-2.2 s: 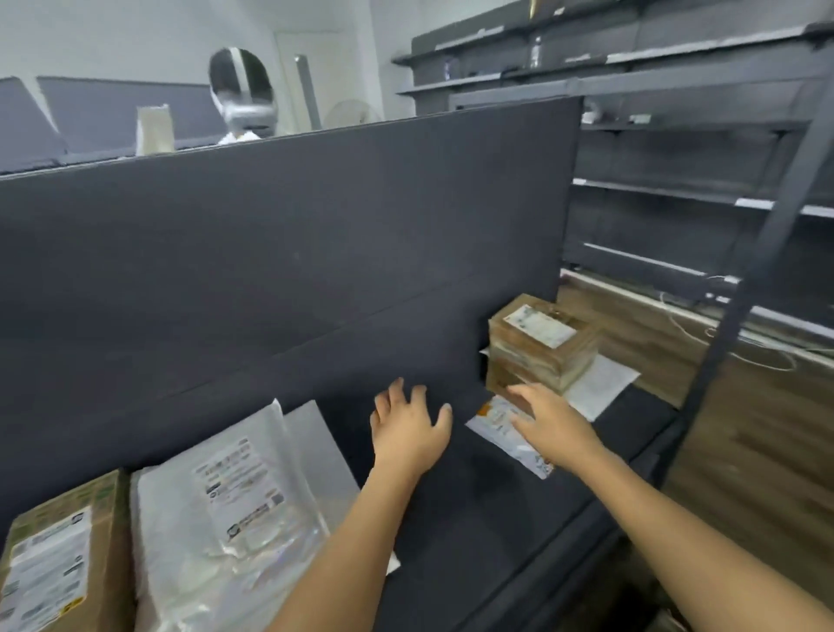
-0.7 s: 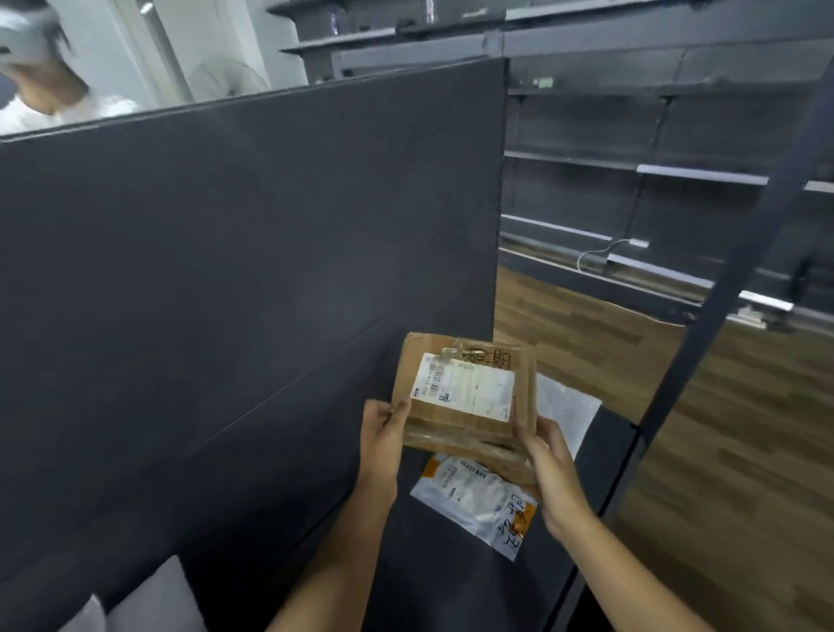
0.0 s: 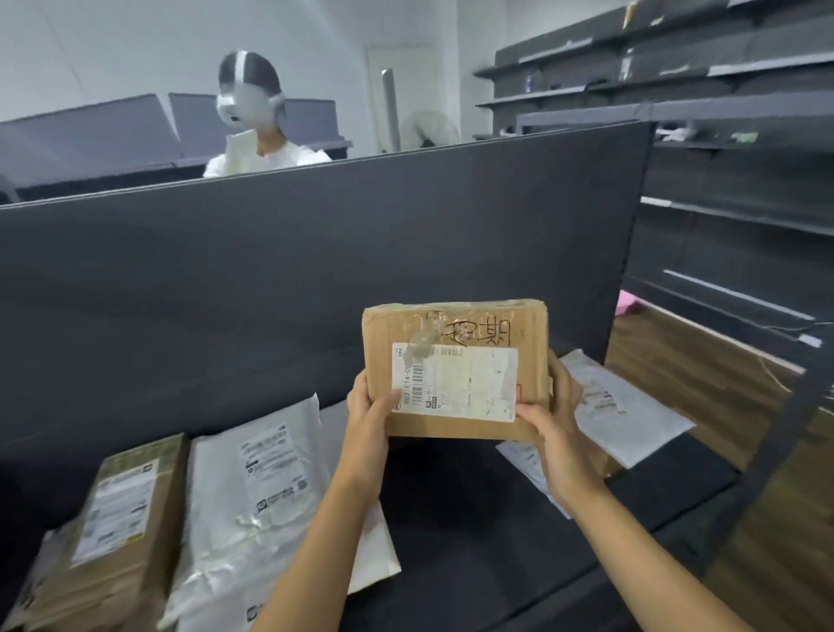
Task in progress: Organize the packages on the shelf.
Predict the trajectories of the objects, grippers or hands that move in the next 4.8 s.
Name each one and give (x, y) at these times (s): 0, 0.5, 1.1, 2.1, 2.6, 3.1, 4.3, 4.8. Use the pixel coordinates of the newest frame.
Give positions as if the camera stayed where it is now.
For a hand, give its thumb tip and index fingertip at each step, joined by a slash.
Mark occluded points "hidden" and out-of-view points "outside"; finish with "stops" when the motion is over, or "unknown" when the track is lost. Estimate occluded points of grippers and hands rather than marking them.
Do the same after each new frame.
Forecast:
cardboard box with white label and short handwritten note: (456, 370) (385, 359) (408, 372) (386, 362) (462, 394) outside outside outside
left hand: (405, 388)/(397, 362) (335, 392)/(354, 380) (326, 350)/(364, 351) (338, 403)/(329, 387) (400, 390)/(395, 366) (727, 547)/(720, 504) outside outside
right hand: (511, 407)/(534, 345) (393, 423)/(461, 349) (485, 332)/(483, 352) (461, 399)/(472, 358) (526, 405)/(547, 372) outside outside outside

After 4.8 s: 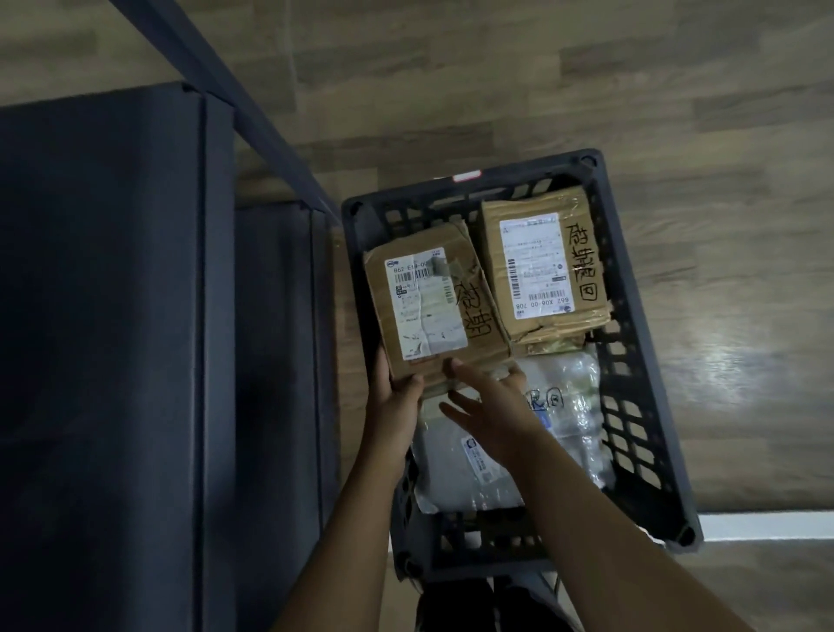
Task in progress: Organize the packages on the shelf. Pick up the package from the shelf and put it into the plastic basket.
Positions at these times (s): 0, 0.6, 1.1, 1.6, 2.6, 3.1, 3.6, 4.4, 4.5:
cardboard box with white label and short handwritten note: (435, 305) (435, 278) (445, 279) stops
left hand: (418, 374)/(397, 331) (450, 323)/(388, 281) (430, 335)/(396, 298) unknown
right hand: (447, 365)/(489, 350) (485, 305)/(465, 307) (477, 317)/(481, 335) unknown

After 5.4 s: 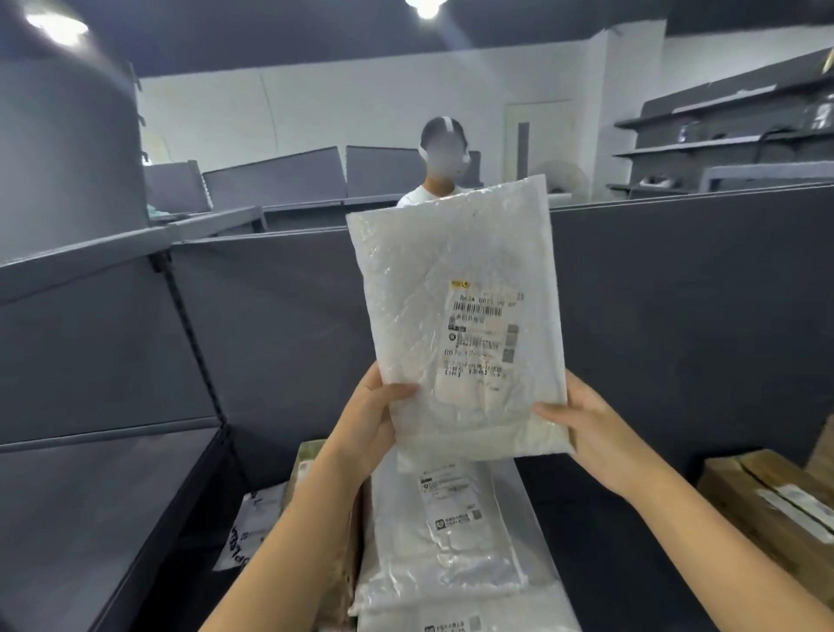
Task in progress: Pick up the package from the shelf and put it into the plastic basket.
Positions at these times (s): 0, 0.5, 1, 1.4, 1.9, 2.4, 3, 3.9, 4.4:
white bubble mailer: (463, 326) (444, 348) (483, 353) (526, 433) (430, 495) (410, 485) stops
small white pouch with orange tape: (756, 581) (756, 581) (756, 581) (756, 581) (756, 581) (756, 581) (756, 581) (742, 569) (737, 583)
left hand: (417, 391)/(424, 353) (415, 391)/(429, 374) (434, 392)/(437, 366) (471, 440)/(470, 418) (382, 498)/(364, 467) (416, 475)/(390, 446) (694, 547)/(670, 509) (694, 536)/(673, 517) (688, 539)/(682, 552)
right hand: (527, 407)/(513, 363) (475, 433)/(467, 373) (535, 417)/(529, 382) (573, 475)/(585, 427) (462, 512)/(474, 478) (482, 498)/(487, 465) outside (805, 625)/(795, 625) (773, 621)/(762, 602)

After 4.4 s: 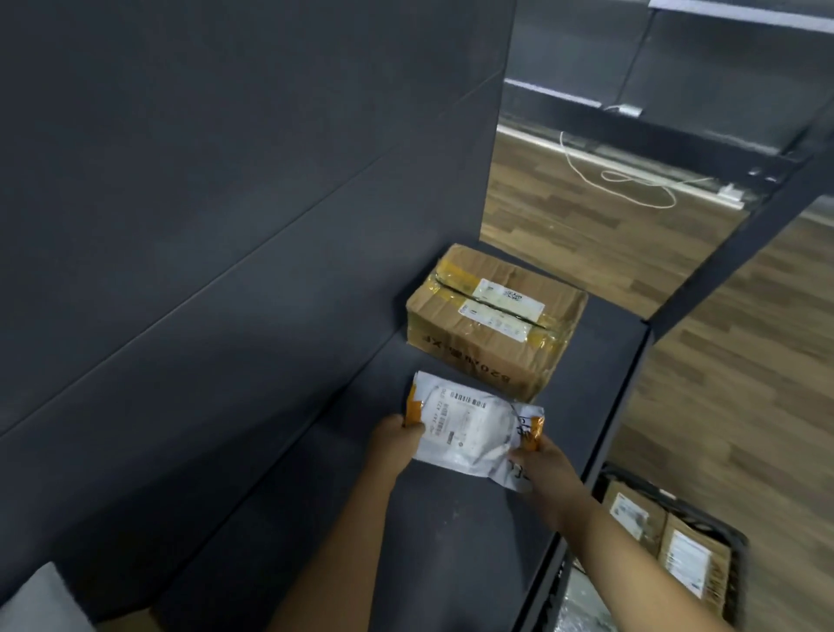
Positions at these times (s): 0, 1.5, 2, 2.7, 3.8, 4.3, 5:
small white pouch with orange tape: (473, 430) hidden hidden hidden outside outside outside

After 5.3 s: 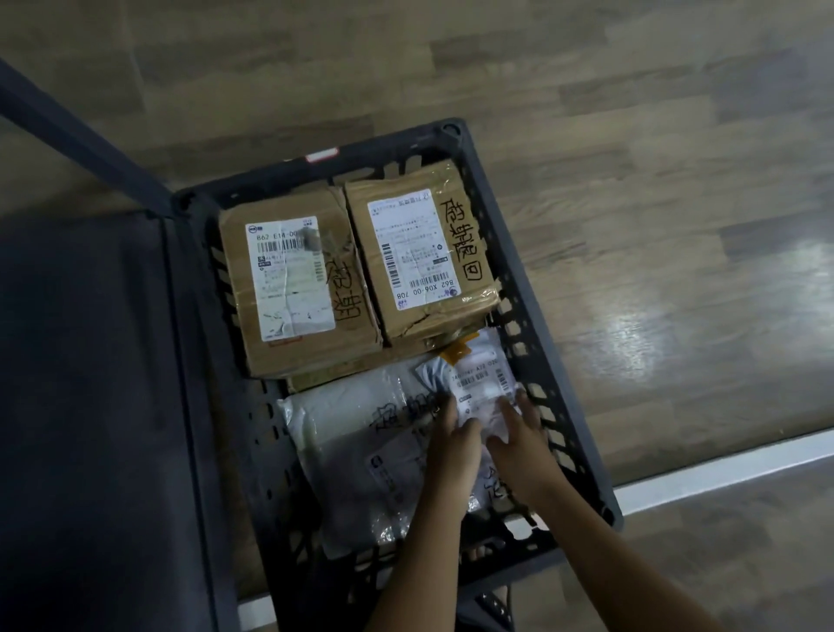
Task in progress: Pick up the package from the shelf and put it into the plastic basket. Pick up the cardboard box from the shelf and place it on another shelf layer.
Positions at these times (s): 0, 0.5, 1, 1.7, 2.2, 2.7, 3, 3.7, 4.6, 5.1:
left hand: (473, 417)/(462, 385) (381, 462)/(365, 428) unknown
right hand: (489, 432)/(496, 391) (447, 454)/(467, 391) unknown

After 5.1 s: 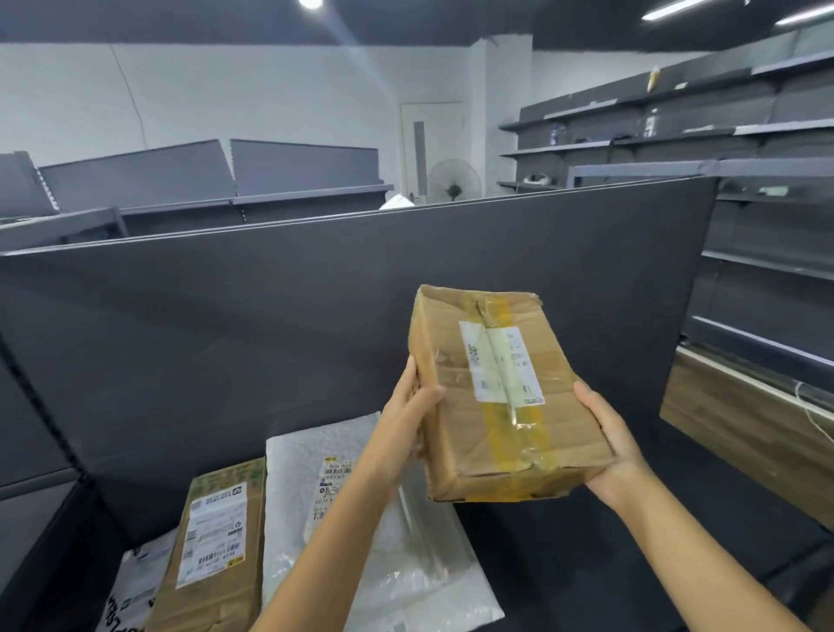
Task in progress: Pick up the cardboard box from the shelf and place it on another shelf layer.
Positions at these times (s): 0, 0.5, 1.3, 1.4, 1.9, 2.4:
cardboard box with yellow tape: (506, 394) (500, 402) (568, 482) (571, 506) (492, 516) (474, 518)
left hand: (446, 387)/(437, 347) (445, 419)/(450, 383) (443, 460)/(436, 432) (421, 463)/(410, 429) (390, 490)/(373, 474) (395, 493)/(378, 475)
right hand: (565, 384)/(547, 377) (562, 391)/(550, 358) (605, 466)/(601, 442) (598, 486)/(601, 464) (512, 503)/(512, 491) (489, 510)/(483, 487)

